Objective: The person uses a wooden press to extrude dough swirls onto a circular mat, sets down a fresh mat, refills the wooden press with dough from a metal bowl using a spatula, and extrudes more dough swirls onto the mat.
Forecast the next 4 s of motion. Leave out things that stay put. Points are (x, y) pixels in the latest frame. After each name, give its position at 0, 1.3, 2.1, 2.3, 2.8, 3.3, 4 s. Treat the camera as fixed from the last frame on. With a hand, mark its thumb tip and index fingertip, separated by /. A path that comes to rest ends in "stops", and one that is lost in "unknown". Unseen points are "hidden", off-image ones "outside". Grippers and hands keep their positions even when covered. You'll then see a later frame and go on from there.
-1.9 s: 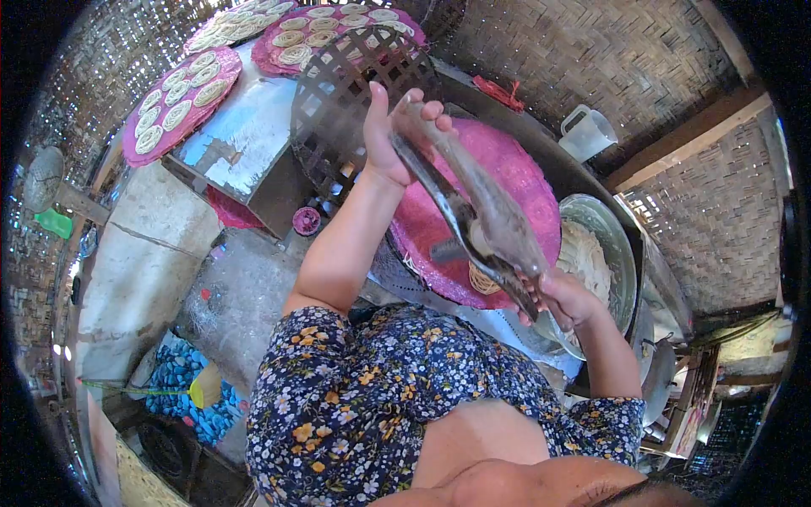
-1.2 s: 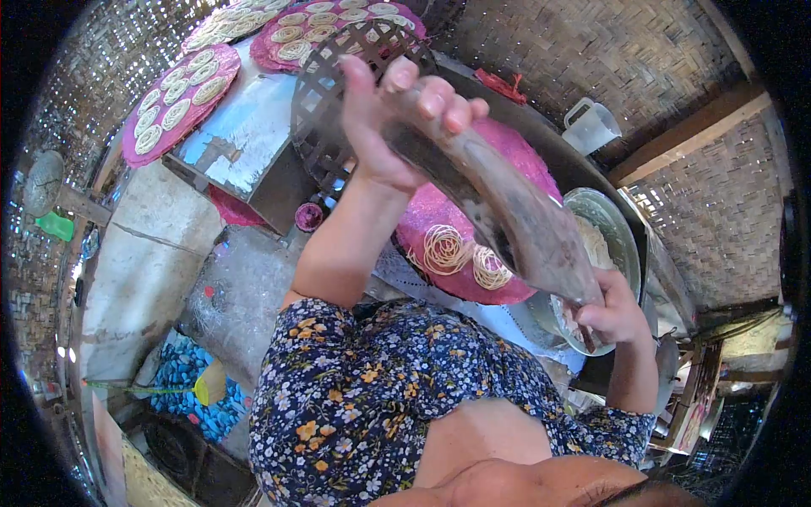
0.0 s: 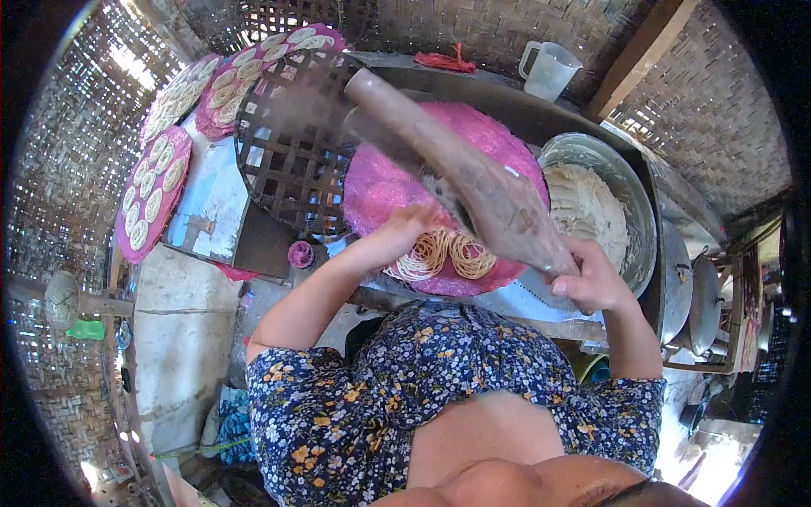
wooden press plunger half: (488, 193) (445, 149) (477, 181) (486, 176) (502, 147) (538, 142) (543, 190)
wooden press half with metal cylinder: (444, 193) (410, 162) (434, 181) (444, 171) (463, 138) (505, 151) (522, 209)
left hand: (438, 208)/(449, 218) (279, 69)/(322, 36) (295, 80)/(351, 41) (372, 61)/(436, 52) (457, 165)/(460, 174) (375, 75)/(420, 72) (423, 71)/(476, 62)
right hand: (553, 290)/(539, 256) (529, 205)/(531, 225) (554, 243)/(547, 234) (555, 242)/(552, 242) (558, 219)/(555, 228) (590, 218)/(569, 240) (589, 238)/(589, 267)

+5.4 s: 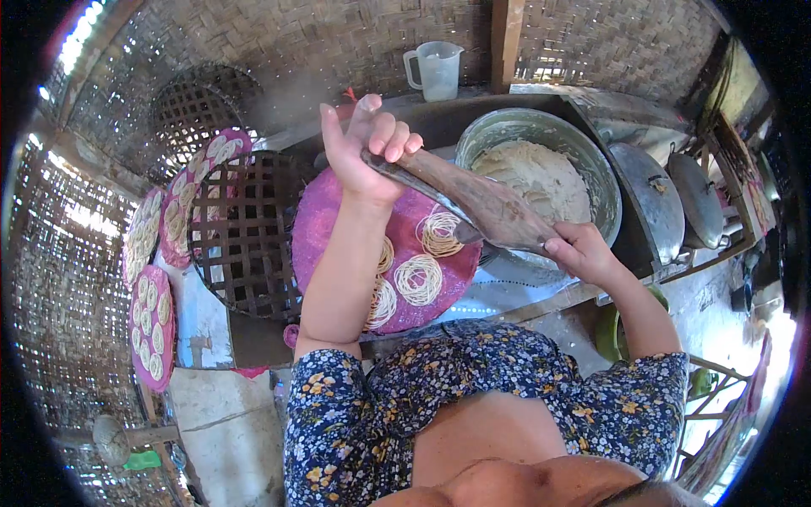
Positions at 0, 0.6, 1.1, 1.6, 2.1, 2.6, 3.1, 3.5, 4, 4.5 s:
wooden press plunger half: (482, 203) (487, 187) (524, 147) (363, 188) (549, 155) (637, 233) (647, 209) (476, 207) (411, 290) (398, 286)
wooden press half with metal cylinder: (461, 223) (454, 183) (493, 145) (313, 182) (472, 223) (397, 245) (420, 232) (319, 245) (286, 277) (283, 275)
left hand: (322, 109)/(377, 104) (449, 191)/(462, 206) (420, 208)/(409, 160) (398, 183)/(379, 167) (445, 229)/(442, 210) (421, 251)/(417, 225) (435, 235)/(436, 207) (391, 245)/(368, 191) (334, 301)/(319, 281) (333, 301)/(318, 280)
right hand: (545, 246)/(557, 252) (542, 232)/(550, 241) (563, 208)/(556, 222) (481, 186)/(468, 130) (507, 211)/(499, 123) (702, 190)/(714, 156) (709, 217)/(717, 207) (544, 235)/(552, 216) (489, 309)/(497, 270) (461, 309)/(457, 289)

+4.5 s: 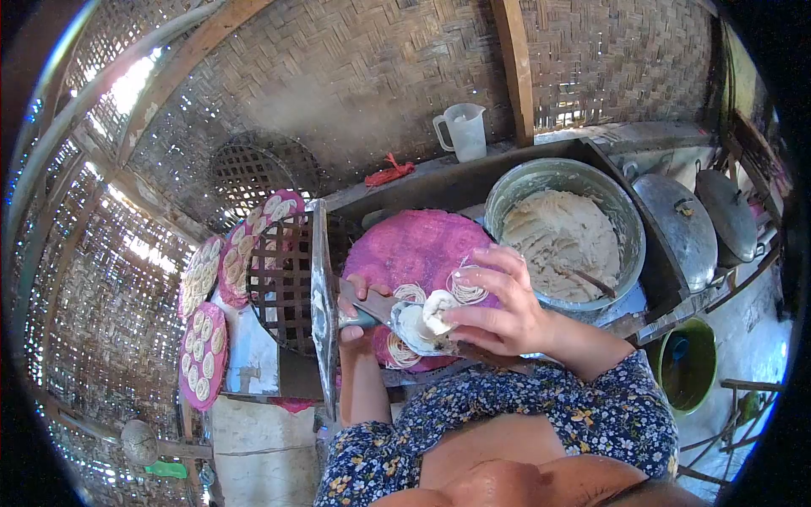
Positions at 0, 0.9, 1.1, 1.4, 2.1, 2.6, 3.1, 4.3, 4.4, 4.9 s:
wooden press plunger half: (418, 323) (425, 325) (423, 325) (390, 342) (360, 375) (361, 378) (359, 382) (345, 392) (342, 394) (337, 395)
wooden press half with metal cylinder: (326, 311) (327, 309) (325, 308) (290, 329) (270, 374) (272, 376) (269, 380) (258, 391) (258, 396) (258, 400)
dough swirl: (465, 284) (465, 284) (465, 284) (465, 284) (464, 287) (457, 277) (463, 263) hidden hidden hidden
left hand: (364, 333)/(353, 317) (364, 335)/(355, 319) (363, 335)/(353, 319) (323, 354)/(313, 339) (301, 387)/(287, 377) (303, 390)/(288, 379) (300, 396)/(285, 384) (290, 407)/(276, 396) (288, 410)/(274, 399) (286, 413)/(272, 402)
right hand: (461, 338)/(449, 317) (463, 332)/(456, 309) (461, 335)/(452, 311) (470, 263)/(460, 232) (471, 286)/(469, 274) (457, 269)/(457, 259) (464, 258)/(463, 244) (427, 305)/(419, 298) (410, 314)/(402, 309) (402, 318)/(393, 313)

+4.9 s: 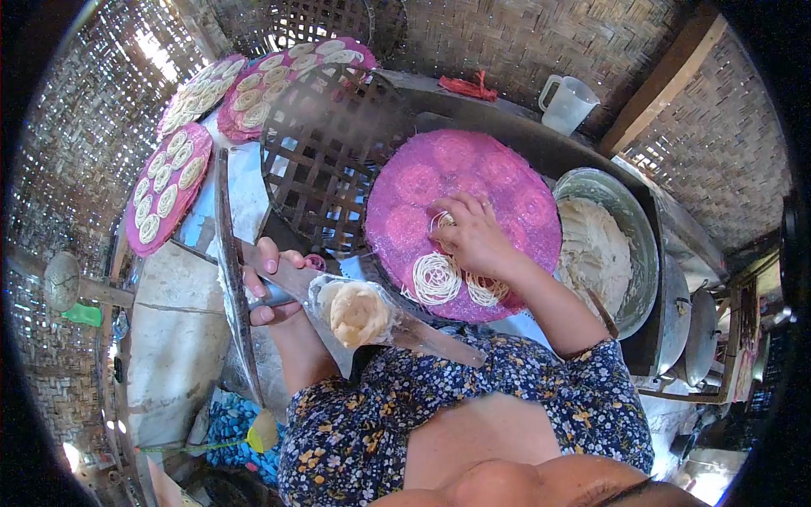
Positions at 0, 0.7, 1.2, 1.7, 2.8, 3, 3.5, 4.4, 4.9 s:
wooden press plunger half: (355, 314) (358, 314) (358, 313) (357, 313) (406, 300) (463, 294) (514, 292) (532, 280) (521, 279)
wooden press half with metal cylinder: (238, 286) (242, 286) (241, 288) (239, 289) (282, 266) (340, 238) (420, 212) (460, 218) (452, 213)
spatula: (602, 312) (602, 312) (602, 312) (602, 312) (602, 312) (602, 312) (602, 312) (605, 274) (613, 299)
left hand: (273, 316)/(259, 296) (277, 314)/(264, 296) (277, 313)/(264, 296) (275, 316)/(262, 297) (320, 297)/(307, 273) (376, 282)/(373, 252) (447, 263)/(446, 230) (464, 264)/(479, 214) (432, 264)/(471, 209)
right hand: (448, 246)/(439, 235) (451, 240)/(438, 223) (462, 234)/(446, 216) (452, 235)/(439, 219) (599, 291)/(606, 288) (609, 286)/(618, 282) (575, 354)/(606, 315) (595, 289)/(599, 284) (619, 312)/(621, 311)

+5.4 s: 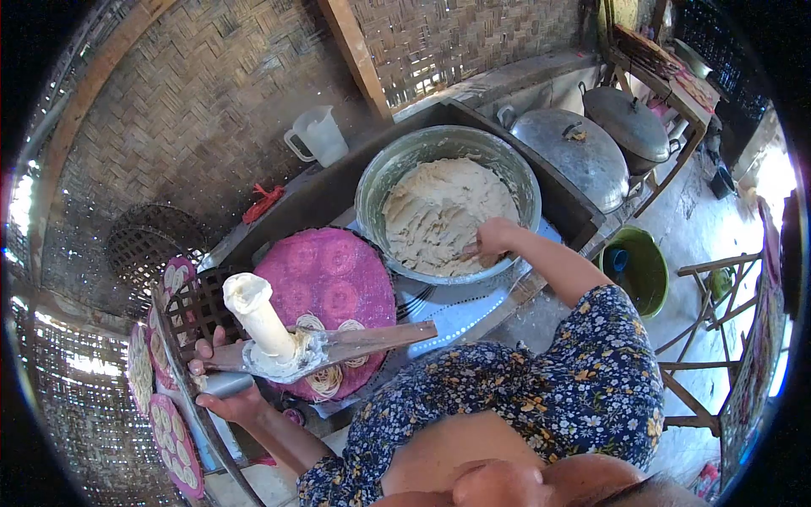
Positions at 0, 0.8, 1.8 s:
wooden press plunger half: (281, 349) (291, 363) (422, 253)
wooden press half with metal cylinder: (193, 387) (196, 395) (383, 221)
spatula: (471, 251) (482, 244) (471, 200)
left hand: (200, 408)/(200, 365) (208, 420)/(206, 374) (398, 223)/(382, 194)
right hand: (472, 255)/(490, 244) (494, 248)/(501, 237) (524, 194)/(504, 181)

